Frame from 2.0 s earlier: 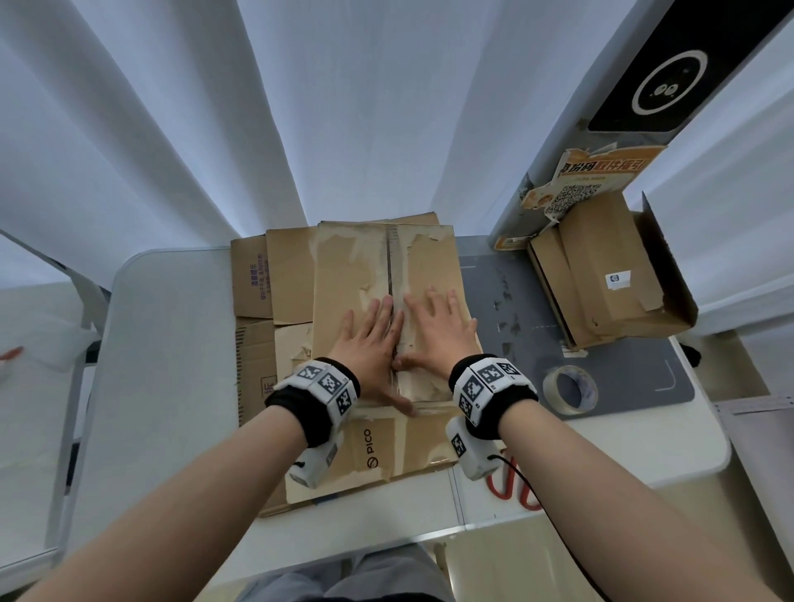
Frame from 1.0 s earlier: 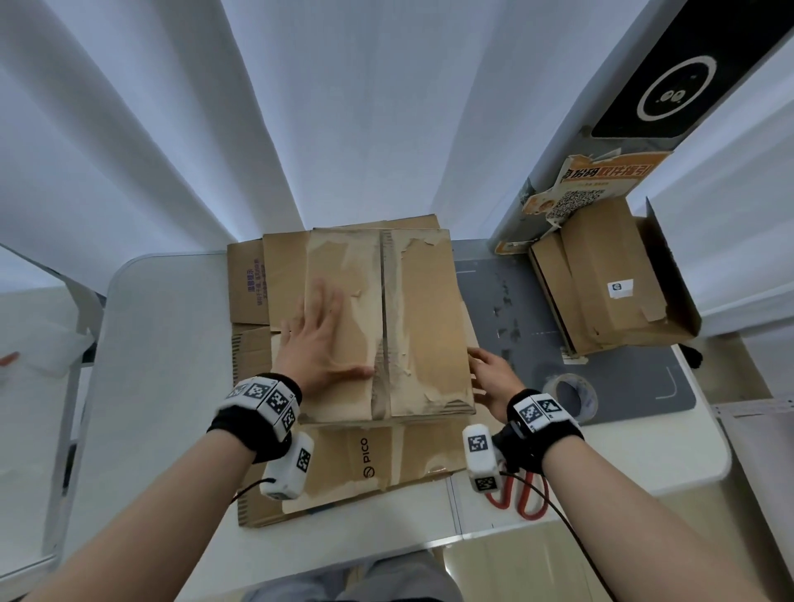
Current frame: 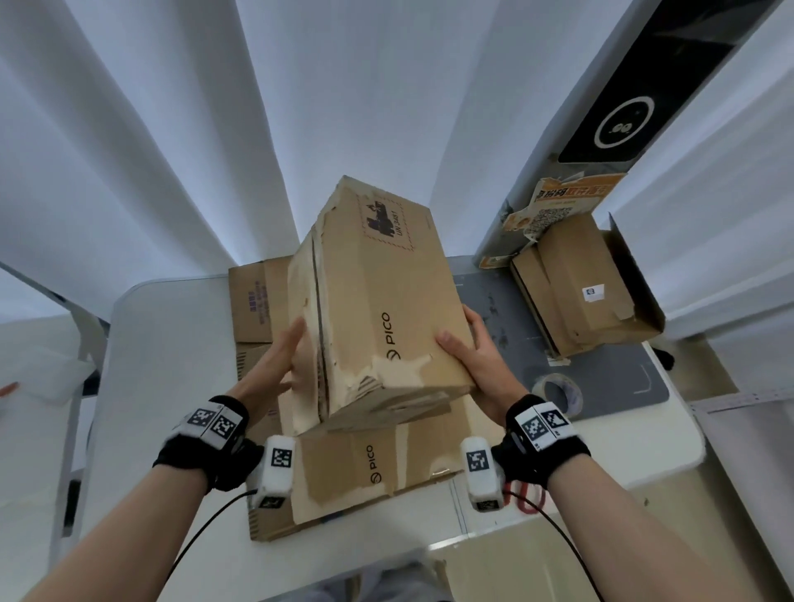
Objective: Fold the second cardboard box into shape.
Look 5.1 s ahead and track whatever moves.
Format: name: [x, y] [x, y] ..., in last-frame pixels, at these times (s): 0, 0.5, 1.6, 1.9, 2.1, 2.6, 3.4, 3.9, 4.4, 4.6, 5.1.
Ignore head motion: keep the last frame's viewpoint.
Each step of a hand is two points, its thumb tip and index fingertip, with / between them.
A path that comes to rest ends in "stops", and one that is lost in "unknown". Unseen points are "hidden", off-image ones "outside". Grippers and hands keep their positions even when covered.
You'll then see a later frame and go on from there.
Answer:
taped brown PICO cardboard box: [376, 308] [373, 317] [466, 309] [498, 315] [506, 316] stops
brown PICO cardboard box with torn surface: [372, 457] [372, 457] [372, 457] [372, 457] [372, 457] [372, 457] [351, 367] [328, 369] stops
flattened carton with purple print and yellow label: [254, 335] [254, 335] [254, 335] [254, 335] [254, 335] [254, 335] [248, 379] [213, 366] [213, 359] [212, 361] [208, 374]
left hand: [306, 316]/[306, 317] [320, 334]/[327, 347] [468, 335]/[426, 330] [517, 333]/[452, 318] [503, 330]/[449, 309] [363, 362]/[347, 359] [274, 418]/[252, 435] [219, 417]/[195, 422] [214, 428]/[193, 435] [215, 428]/[192, 439] [210, 440]/[183, 449]
right hand: [434, 333]/[452, 308] [400, 368]/[392, 337] [581, 309]/[584, 279] [601, 314]/[601, 289] [582, 315]/[579, 286] [453, 330]/[464, 306] [395, 420]/[401, 392] [409, 387]/[417, 366] [419, 363]/[439, 336] [416, 354]/[438, 327] [413, 345]/[434, 321]

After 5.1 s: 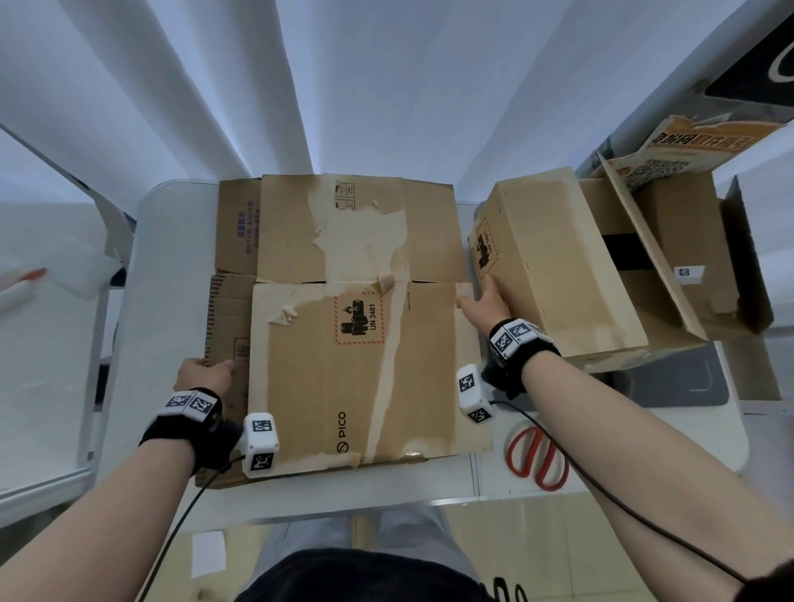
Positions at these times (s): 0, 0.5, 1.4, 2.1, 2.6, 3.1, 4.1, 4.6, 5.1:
brown PICO cardboard box with torn surface: [362, 317] [366, 324] [367, 321] [399, 313] [421, 339] [429, 334] [387, 310] [375, 292] [374, 288]
flattened carton with purple print and yellow label: [233, 310] [358, 414] stops
left hand: [233, 361]/[206, 365] [278, 360]/[243, 355] [262, 270]/[261, 257] [350, 96]/[365, 84] [506, 60]/[472, 57] [520, 63]/[469, 23] [297, 362]/[299, 294] [183, 298]/[251, 307] [411, 335]/[425, 307]
right hand: [459, 299]/[487, 276] [451, 342]/[482, 324] [445, 313]/[478, 278] [360, 20]/[382, 86] outside/[455, 33] [474, 48]/[456, 81] [517, 140]/[506, 115] [545, 120]/[533, 77] [551, 196]/[547, 146]

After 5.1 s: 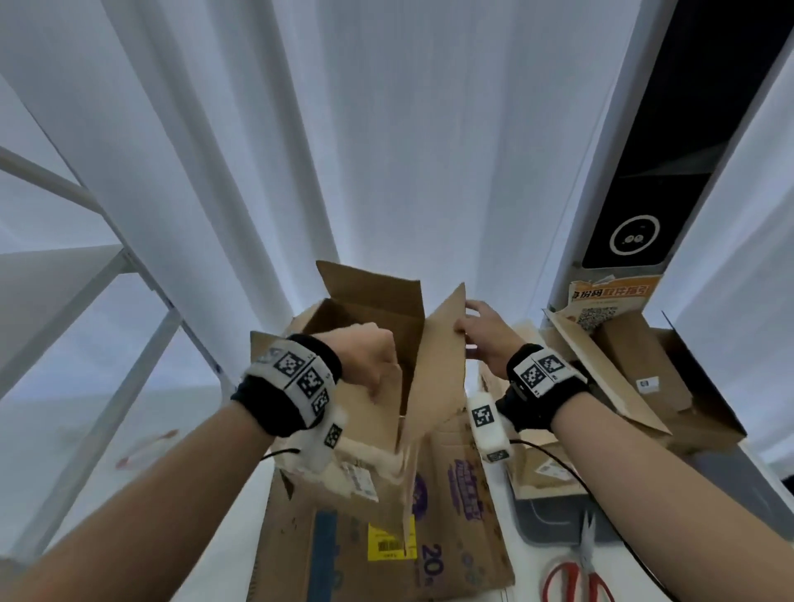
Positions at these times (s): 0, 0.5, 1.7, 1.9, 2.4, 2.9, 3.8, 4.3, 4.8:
brown PICO cardboard box with torn surface: [372, 391] [390, 384] [376, 388] [370, 392] [371, 388] [357, 384] [356, 391] [347, 388] [358, 389]
left hand: [379, 397]/[389, 386] [414, 391]/[420, 374] [373, 413]/[388, 345] [376, 346]/[367, 271] [361, 424]/[355, 362] [368, 423]/[364, 361] [293, 366]/[266, 375] [254, 392]/[242, 393] [337, 346]/[335, 355]
right hand: [460, 327]/[458, 305] [482, 344]/[475, 335] [390, 427]/[391, 414] [383, 441]/[381, 420] [443, 348]/[446, 326] [381, 325]/[392, 326] [388, 394]/[384, 355] stops

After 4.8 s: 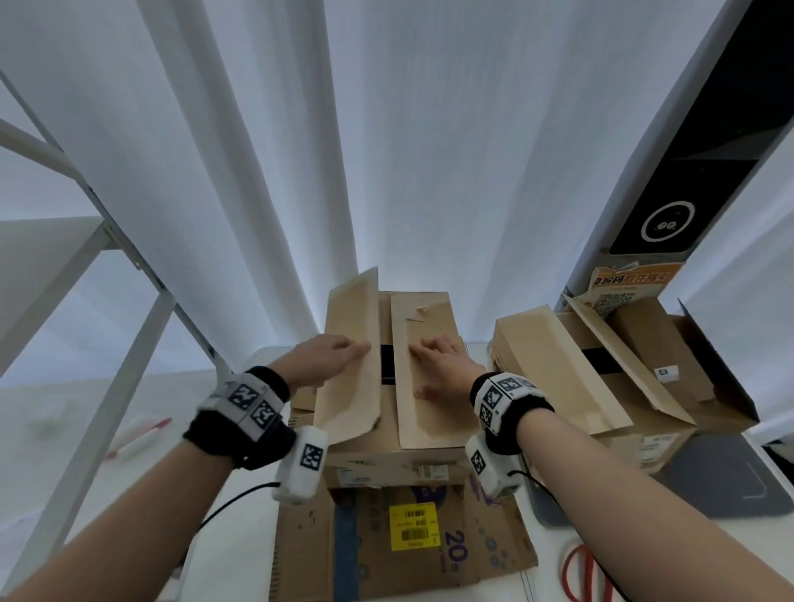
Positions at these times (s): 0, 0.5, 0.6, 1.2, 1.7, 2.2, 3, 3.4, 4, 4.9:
brown PICO cardboard box with torn surface: [387, 385] [395, 374] [395, 373] [388, 377] [386, 375] [361, 369] [345, 351] [377, 327] [382, 351] [365, 382]
left hand: [371, 342]/[363, 350] [454, 386]/[379, 368] [451, 389]/[379, 349] [452, 393]/[412, 337] [472, 384]/[410, 335] [441, 376]/[383, 329] [335, 337]/[283, 318] [326, 309]/[318, 325] [310, 385]/[350, 390] [337, 370]/[319, 373]
right hand: [414, 391]/[411, 342] [466, 373]/[428, 346] [467, 372]/[426, 346] [460, 368]/[423, 348] [470, 361]/[452, 330] [439, 400]/[437, 409] [418, 352]/[423, 374] [442, 316]/[455, 326] [403, 339]/[411, 337] [404, 336]/[411, 314]

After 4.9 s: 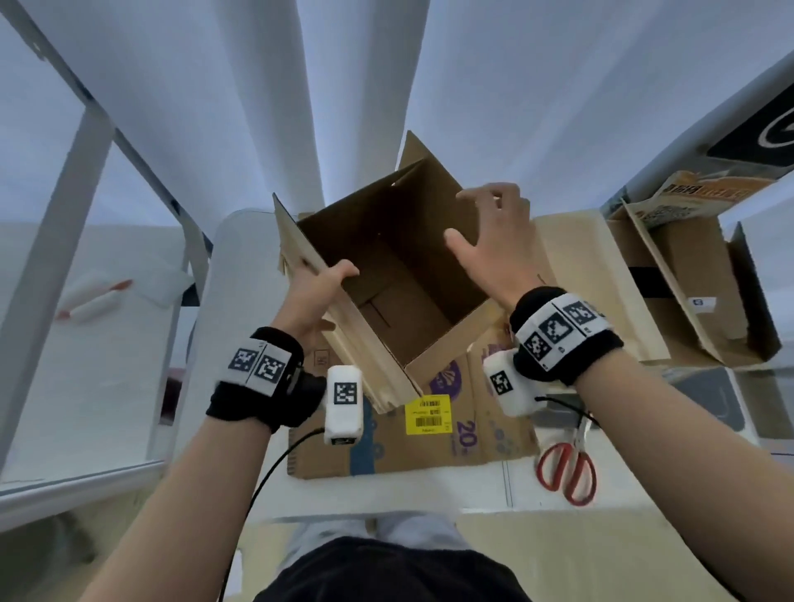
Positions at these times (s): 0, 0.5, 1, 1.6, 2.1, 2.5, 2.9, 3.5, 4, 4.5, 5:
brown PICO cardboard box with torn surface: [391, 279] [400, 269] [422, 292] [427, 301] [421, 301] [420, 305] [421, 303] [417, 301] [415, 304] [414, 306] [421, 306]
left hand: [358, 261]/[330, 259] [331, 291]/[344, 289] [325, 287]/[315, 209] [375, 324]/[351, 285] [352, 331]/[353, 286] [385, 289]/[358, 202] [403, 309]/[385, 240] [392, 369]/[385, 275] [391, 369]/[385, 273] [391, 346]/[394, 260] [437, 314]/[393, 255]
right hand: [450, 229]/[462, 200] [523, 254]/[508, 224] [548, 313]/[548, 288] [543, 332]/[545, 274] [458, 382]/[455, 328] [463, 384]/[440, 342] [465, 383]/[441, 344] [463, 384]/[441, 346] [492, 296]/[486, 263] [457, 377]/[443, 312] [457, 378]/[443, 312]

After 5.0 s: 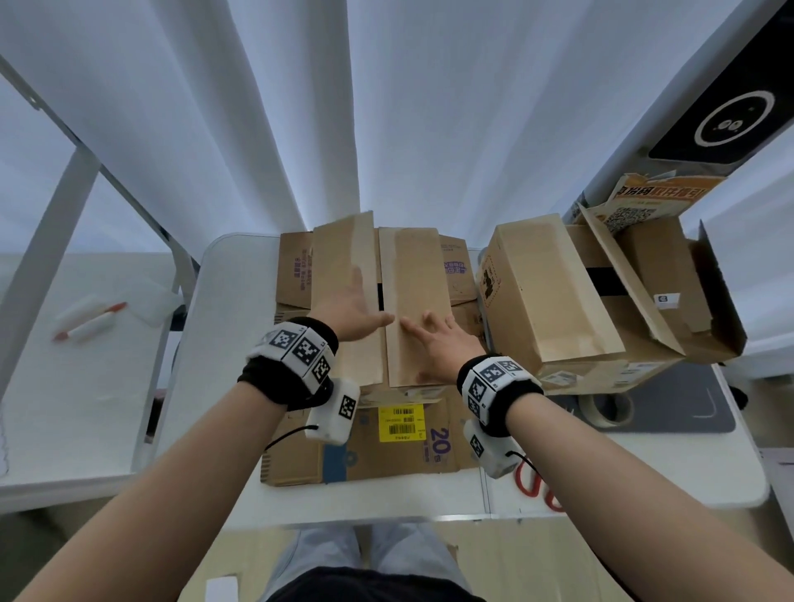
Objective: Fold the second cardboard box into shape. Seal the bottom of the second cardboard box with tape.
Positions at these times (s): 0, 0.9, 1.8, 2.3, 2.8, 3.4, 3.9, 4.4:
roll of clear tape: [605, 408] [605, 408] [605, 408] [617, 406] [609, 406] [587, 413] [562, 430] [467, 325]
left hand: [390, 316]/[350, 264] [414, 373]/[396, 303] [408, 374]/[395, 289] [404, 374]/[393, 288] [408, 375]/[395, 286] [411, 372]/[397, 289] [415, 374]/[396, 291] [402, 365]/[404, 307]
right hand: [417, 378]/[404, 316] [428, 355]/[424, 326] [575, 430]/[594, 424] [585, 407]/[613, 416] [590, 418]/[599, 418] [585, 404]/[594, 410] [569, 390]/[570, 411] [483, 293]/[479, 305]

